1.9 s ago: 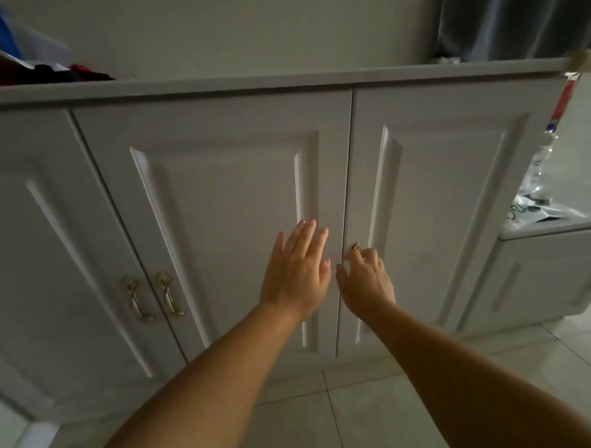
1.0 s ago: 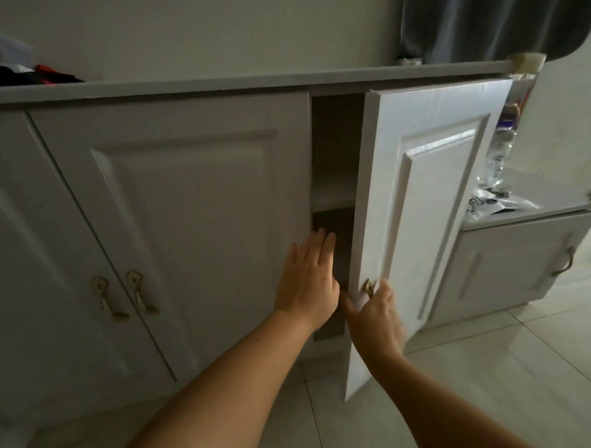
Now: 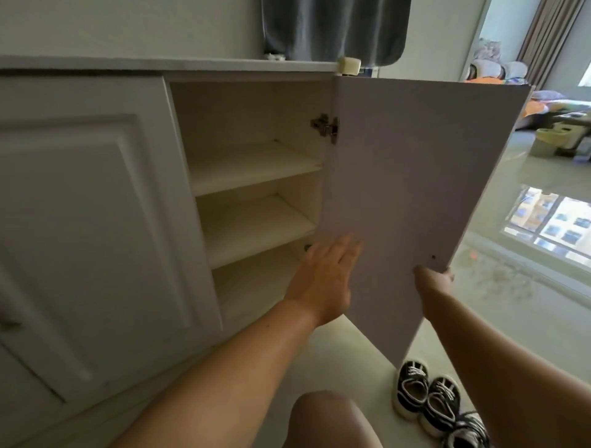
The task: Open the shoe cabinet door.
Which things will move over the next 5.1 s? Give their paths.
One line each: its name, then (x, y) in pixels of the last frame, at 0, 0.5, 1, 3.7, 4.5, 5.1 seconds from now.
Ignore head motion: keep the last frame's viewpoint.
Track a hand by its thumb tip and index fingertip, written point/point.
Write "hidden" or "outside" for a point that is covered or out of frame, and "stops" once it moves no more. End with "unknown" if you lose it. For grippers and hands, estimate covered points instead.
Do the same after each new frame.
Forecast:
white single cabinet door: (411, 203) (393, 199) (393, 199) (393, 199) hidden hidden
white panelled cabinet door: (18, 393) (18, 393) (18, 393) (18, 393) outside outside
left hand: (343, 280)/(358, 237) (199, 269)/(207, 221) outside (68, 340)/(70, 300) outside outside
right hand: (414, 272)/(441, 269) (289, 265)/(293, 268) outside/(10, 322) (125, 317)/(115, 327) outside outside

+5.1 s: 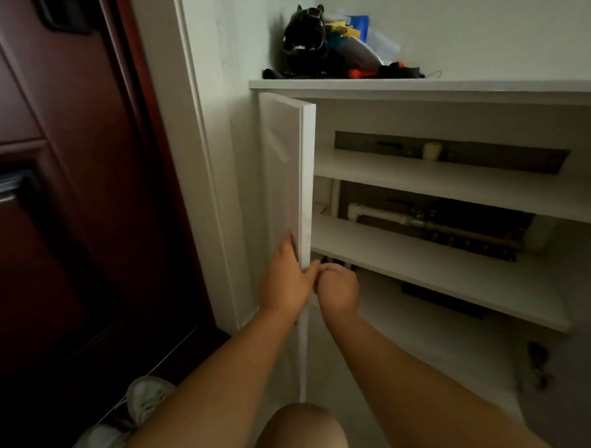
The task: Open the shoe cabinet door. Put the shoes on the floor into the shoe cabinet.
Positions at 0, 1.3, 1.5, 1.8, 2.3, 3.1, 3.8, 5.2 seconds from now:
white panelled cabinet door: (286, 217) (211, 207) (215, 207) (192, 183) stops
pair of white and brown Nike sneakers: (129, 416) (129, 416) (129, 416) (129, 416) (135, 432) (150, 433) (242, 412) (351, 134)
left hand: (318, 256)/(291, 227) (160, 275)/(150, 250) (157, 289)/(149, 264) (139, 328)/(144, 314) (163, 424)/(145, 430) (158, 442)/outside (237, 388)/(231, 396) (352, 132)/(339, 138)
right hand: (322, 276)/(306, 274) (231, 306)/(227, 296) (209, 306)/(206, 303) (201, 320)/(197, 325) (208, 339)/(207, 343) (237, 358)/(234, 363) (294, 336)/(289, 340) (340, 156)/(359, 146)

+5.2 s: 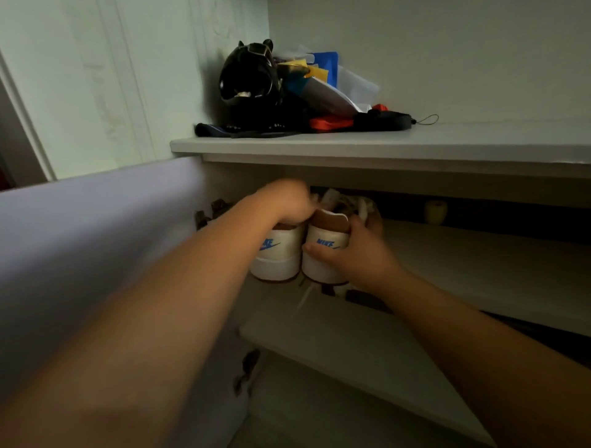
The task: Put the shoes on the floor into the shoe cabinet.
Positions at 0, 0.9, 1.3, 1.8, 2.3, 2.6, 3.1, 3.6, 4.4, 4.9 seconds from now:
pair of white and brown Nike sneakers: (309, 238) (286, 218) (279, 215) (278, 206) (283, 203) (288, 204) (283, 216) (286, 215) stops
left hand: (323, 206)/(307, 212) (264, 224)/(266, 193) (252, 226)/(252, 188) (292, 253)/(281, 251) (299, 253)/(292, 259) (291, 202)/(295, 205) (267, 189)/(273, 177) (261, 231)/(270, 184) outside unknown
right hand: (306, 248)/(336, 224) (289, 236)/(304, 207) (274, 230)/(294, 203) (286, 200)/(312, 184) (295, 191)/(319, 180) (309, 199)/(331, 182) (278, 228)/(299, 200) (275, 230)/(301, 193) outside unknown

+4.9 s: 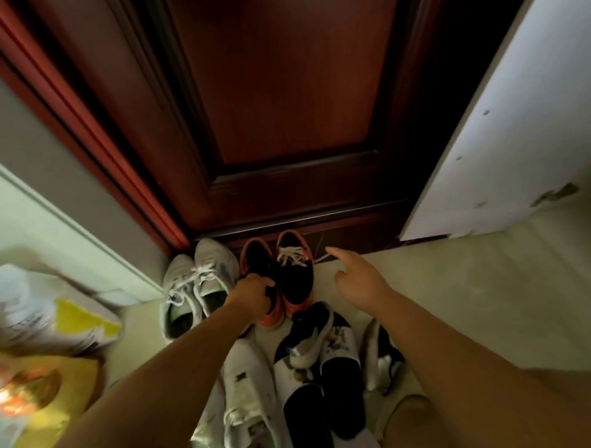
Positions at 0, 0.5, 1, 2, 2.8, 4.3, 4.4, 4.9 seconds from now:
pair of orange and black sneakers: (277, 275) (277, 269) (278, 272) (443, 272) outside outside outside outside
left hand: (266, 299)/(273, 283) (287, 292)/(274, 289) (284, 272)/(270, 280) (477, 233)/(450, 236) outside unknown
right hand: (337, 270)/(324, 244) (366, 285)/(359, 265) (375, 285)/(370, 271) (564, 265)/(542, 248) outside unknown

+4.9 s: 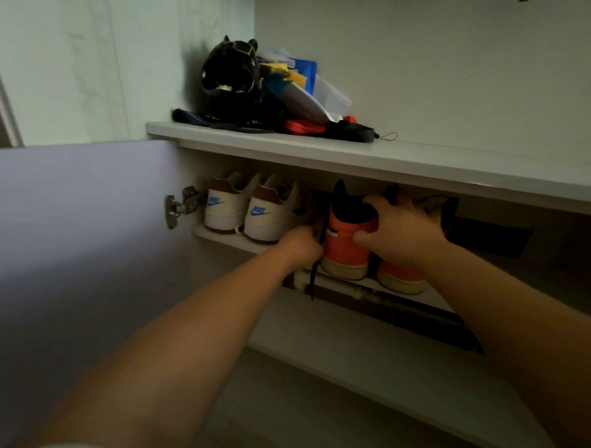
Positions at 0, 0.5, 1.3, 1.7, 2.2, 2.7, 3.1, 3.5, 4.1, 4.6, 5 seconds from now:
pair of orange and black sneakers: (379, 238) (380, 240) (380, 241) (368, 230) (359, 227) (360, 221) stops
left hand: (320, 248)/(323, 244) (334, 174)/(335, 175) (364, 245)/(363, 212) (338, 236)/(349, 201) (333, 232)/(335, 184) (306, 288)/(313, 241) outside outside unknown
right hand: (354, 232)/(365, 195) (346, 228)/(367, 203) (374, 245)/(408, 208) (375, 241)/(392, 212) (364, 246)/(382, 196) (333, 283)/(342, 222) outside unknown

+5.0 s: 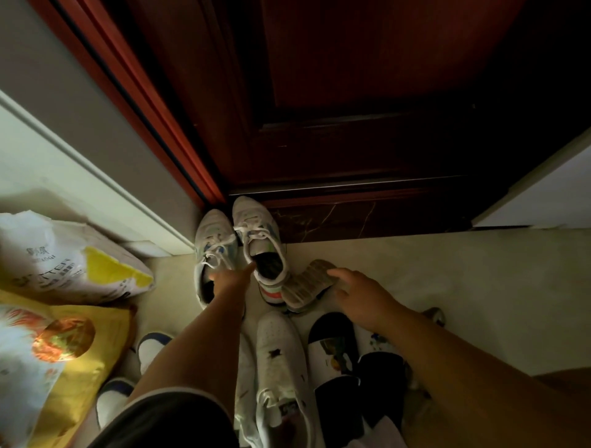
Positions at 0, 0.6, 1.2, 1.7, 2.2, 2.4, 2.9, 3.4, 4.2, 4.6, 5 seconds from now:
pair of white running shoes with red heel stripes: (240, 254) (260, 249) (342, 255) hidden hidden hidden hidden hidden hidden hidden hidden
left hand: (254, 261)/(214, 271) (265, 260)/(239, 256) (275, 226)/(268, 237) (513, 232)/(483, 236) unknown
right hand: (336, 283)/(327, 263) (393, 293)/(387, 274) (412, 281)/(409, 258) (537, 319)/(556, 295) unknown

